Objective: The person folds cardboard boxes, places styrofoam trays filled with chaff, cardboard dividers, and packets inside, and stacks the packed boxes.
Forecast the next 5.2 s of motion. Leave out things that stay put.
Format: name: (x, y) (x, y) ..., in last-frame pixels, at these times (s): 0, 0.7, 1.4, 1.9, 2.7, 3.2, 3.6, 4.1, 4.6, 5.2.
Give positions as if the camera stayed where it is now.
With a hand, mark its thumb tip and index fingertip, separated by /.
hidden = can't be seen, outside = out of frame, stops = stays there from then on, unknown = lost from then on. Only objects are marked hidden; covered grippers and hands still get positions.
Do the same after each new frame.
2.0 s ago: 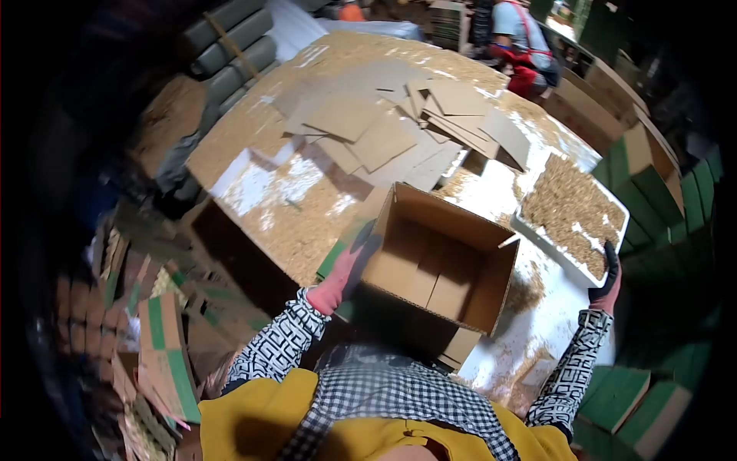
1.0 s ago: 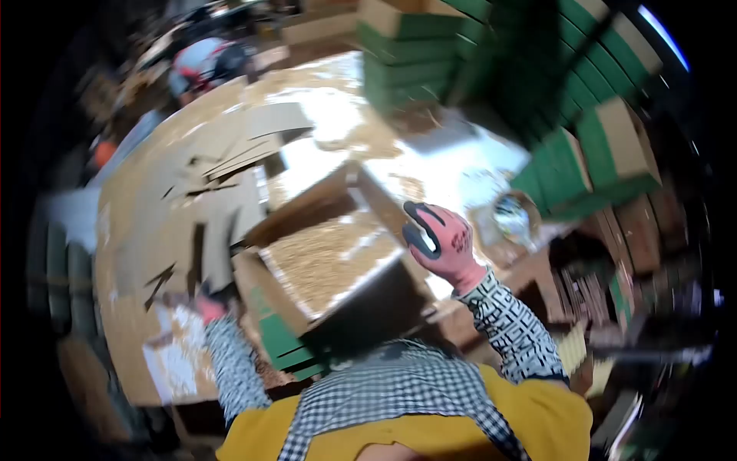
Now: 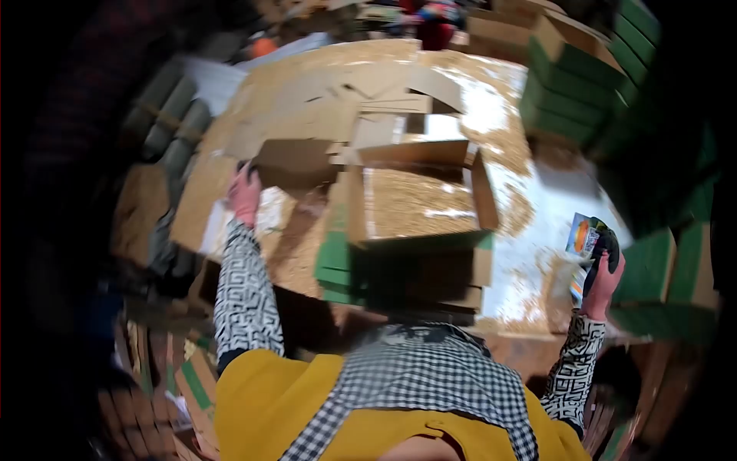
green and brown cardboard box: (417, 210) (417, 210) (404, 213) (410, 211) hidden (711, 262) (712, 270) stops
cardboard divider sheet: (297, 164) (419, 206) (407, 206) (424, 205) hidden hidden hidden hidden hidden hidden
green and brown cardboard box: (401, 259) (401, 259) (401, 259) (401, 259) (401, 259) (401, 259) (403, 233) (413, 211) (393, 211) (407, 258)
left hand: (256, 172)/(250, 164) (380, 203)/(375, 183) (381, 219)/(382, 203) (381, 227)/(377, 191) (684, 320)/(710, 286) (672, 308)/(690, 269) (388, 204)/(365, 195) (298, 181)/(306, 177) (274, 147)/(281, 141) (339, 250)/(340, 227)
right hand: (604, 249)/(606, 235) (437, 204)/(435, 167) (424, 222)/(420, 198) (467, 195)/(481, 178) unknown

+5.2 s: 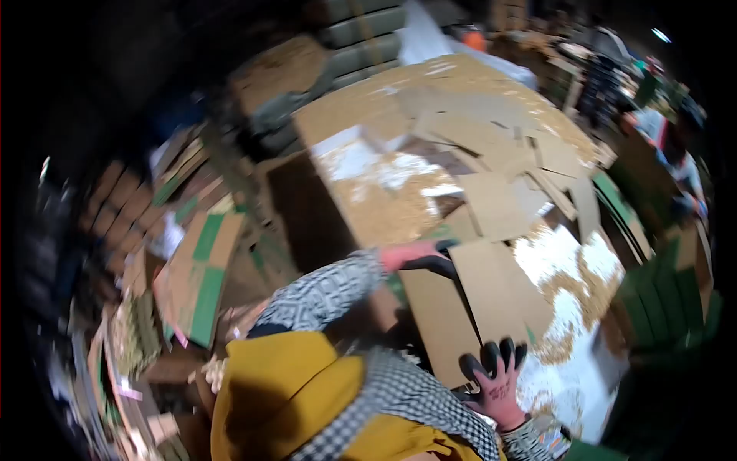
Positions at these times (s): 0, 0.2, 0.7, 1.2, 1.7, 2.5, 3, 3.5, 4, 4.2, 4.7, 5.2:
green and brown cardboard box: (472, 309) (488, 295) (500, 278) (508, 275) (497, 257) (478, 264) (478, 264) (478, 264) (478, 264) (486, 255) (498, 258) hidden
styrofoam tray of chaff: (386, 127) (386, 127) (386, 127) (389, 127) (494, 152) (479, 258) (481, 266) (481, 266) hidden hidden hidden hidden
cardboard divider sheet: hidden hidden hidden hidden hidden (445, 156) (407, 158) (449, 131) (482, 260) (485, 253) hidden hidden
small colorful packet: hidden hidden hidden hidden hidden hidden (561, 429) (591, 427) hidden hidden hidden hidden
left hand: (454, 264)/(465, 247) (442, 234)/(467, 222) (401, 159)/(389, 160) (381, 133)/(378, 134) (431, 156)/(438, 148) (434, 170)/(432, 169) (395, 143)/(396, 135) (429, 153)/(418, 136) (458, 288)/(479, 275) (453, 227)/(474, 208) (470, 233)/(474, 223) unknown
right hand: (482, 379)/(496, 348) (531, 345)/(545, 324) (546, 307)/(578, 281) (545, 296)/(575, 269) (571, 255)/(570, 238) (514, 282)/(529, 285) (573, 413)/(575, 420) (572, 432)/(583, 432) (500, 285)/(507, 269) (524, 290)/(529, 271) (514, 307)/(538, 308) unknown

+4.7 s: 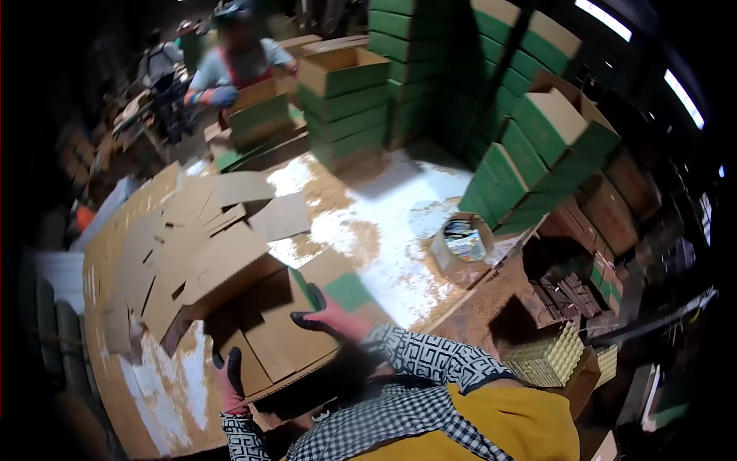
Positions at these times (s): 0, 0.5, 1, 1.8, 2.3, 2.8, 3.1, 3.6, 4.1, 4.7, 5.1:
green and brown cardboard box: (259, 317) (660, 115) (574, 93) (543, 100) stops
green and brown cardboard box: (343, 294) (343, 294) (343, 294) (284, 334) (242, 340) (294, 351) (282, 346) (279, 314) (280, 319) stops
left hand: (233, 347)/(225, 337) (582, 161)/(588, 122) (564, 161)/(561, 131) (223, 364)/(217, 361) (174, 353)/(175, 338) (260, 385)/(244, 372) (236, 352)/(218, 337) (239, 364)/(206, 336) (164, 436)/(169, 447) (150, 446)/(158, 451) (149, 446)/(154, 444)
right hand: (306, 312)/(313, 279) (674, 162)/(671, 148) (616, 126)/(615, 121) (333, 278)/(343, 268) (316, 256)/(317, 242) (375, 365)/(336, 354) (356, 363)/(320, 322) (336, 280)/(327, 274) (301, 286)/(284, 245) (298, 290)/(280, 249) (297, 288)/(277, 249)

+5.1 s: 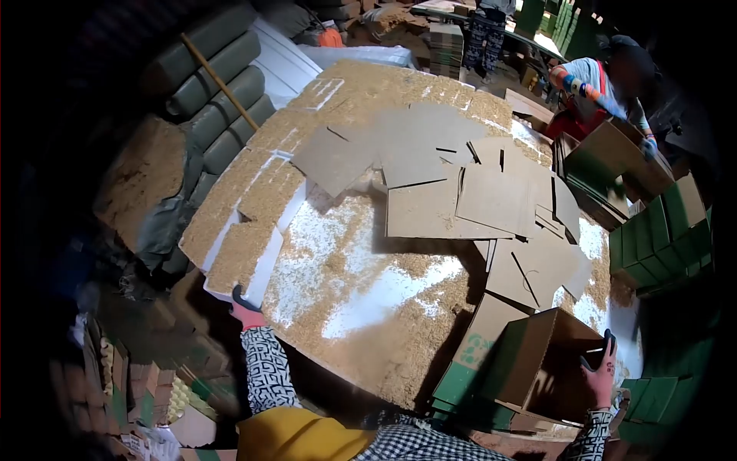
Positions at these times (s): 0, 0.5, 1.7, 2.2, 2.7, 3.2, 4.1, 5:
green and brown cardboard box: (550, 369) (554, 385) (539, 371) (539, 371) (539, 371) (539, 371) (639, 372) hidden
styrofoam tray of chaff: (244, 260) (511, 304) (523, 364) (523, 364) (523, 364) hidden hidden hidden
cardboard divider sheet: hidden hidden (488, 268) (488, 288) (556, 298) (557, 384) (624, 374) hidden
left hand: (235, 287)/(242, 288) (467, 376)/(464, 356) (480, 275)/(469, 272) (459, 321)/(451, 303) (519, 364)/(518, 336) (530, 420)/(531, 386) (584, 349)/(583, 333) unknown
right hand: (585, 365)/(611, 333) (596, 371)/(616, 346) (599, 381)/(614, 363) (617, 415)/(622, 407) (630, 400)/(631, 388) (564, 398)/(574, 375) (652, 405)/(656, 381) unknown

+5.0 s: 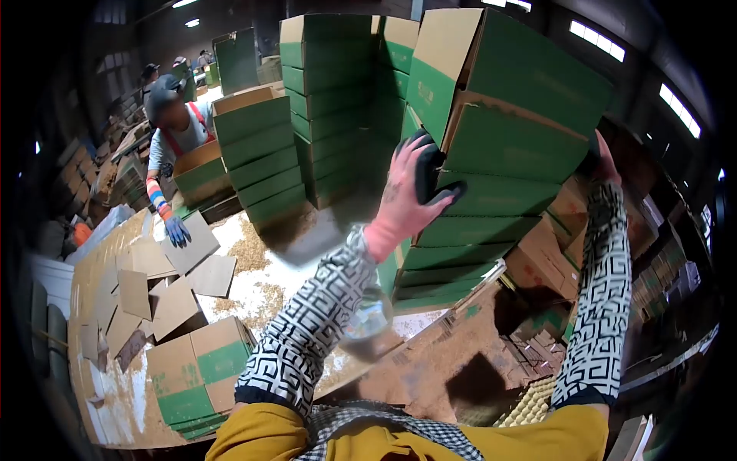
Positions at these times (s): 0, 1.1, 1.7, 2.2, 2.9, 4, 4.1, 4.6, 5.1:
green and brown cardboard box: (501, 148) (466, 165) (442, 149) (513, 140) (516, 146) hidden hidden hidden hidden
green and brown cardboard box: (507, 75) (479, 109) (483, 55) (529, 89) (545, 100) hidden hidden hidden hidden
stack of green boxes: (484, 196) (442, 202) (410, 190) (494, 175) (453, 225) stops
green and brown cardboard box: (201, 371) (201, 371) (201, 371) (201, 371) (201, 371) (196, 379) (178, 372) (149, 371) (144, 391)
left hand: (446, 193)/(428, 147) (384, 232)/(401, 240) (421, 246)/(434, 248) (456, 226)/(464, 227) (455, 245)/(449, 239) (150, 390)/(149, 388) (133, 394)/(135, 389) (109, 385)/(105, 368) (120, 391)/(125, 378)
right hand: (591, 133)/(577, 121) (548, 191)/(538, 173) (518, 216)/(507, 212) (545, 187)/(534, 183) (573, 185)/(576, 173) (235, 351)/(251, 334) (225, 336)/(231, 325) (182, 330)/(182, 310) (171, 424)/(153, 394)

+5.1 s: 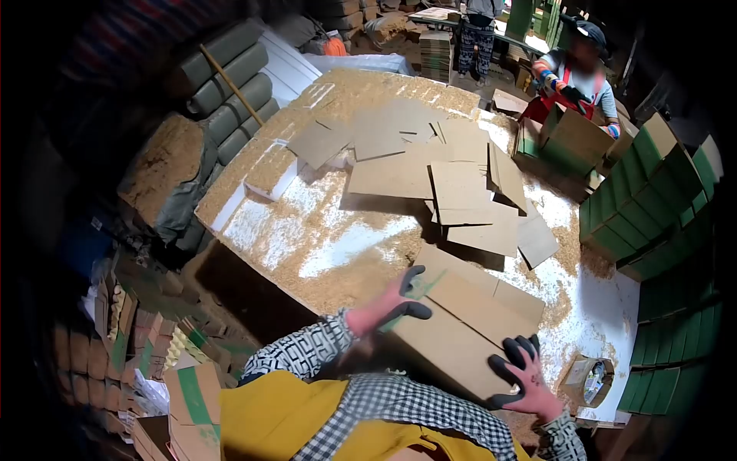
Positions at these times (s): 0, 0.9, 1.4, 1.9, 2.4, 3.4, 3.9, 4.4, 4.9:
green and brown cardboard box: (466, 328) (482, 315) (486, 320) (498, 328) (475, 334) (469, 313) stops
styrofoam tray of chaff: (271, 173) (271, 173) (270, 171) (286, 193) (512, 257) (467, 316) (469, 327) (469, 327) hidden
cardboard divider sheet: hidden hidden hidden hidden hidden (413, 187) (369, 205) (514, 268) (502, 317)
small colorful packet: hidden hidden hidden hidden hidden hidden (597, 378) (515, 341) hidden
left hand: (431, 303)/(430, 278) (428, 294)/(431, 274) (261, 189)/(253, 198) (268, 209)/(271, 206) (447, 248)/(454, 237) (411, 203)/(410, 207) (351, 227)/(346, 213) (469, 304)/(480, 289) (462, 327)/(477, 303)
right hand: (495, 403)/(499, 356) (533, 306)/(550, 281) (537, 308)/(554, 281) (538, 303)/(562, 288) (576, 297)/(574, 272) (513, 336)/(534, 319) (598, 379)/(611, 366) (541, 340)/(544, 319) (531, 338)/(539, 318)

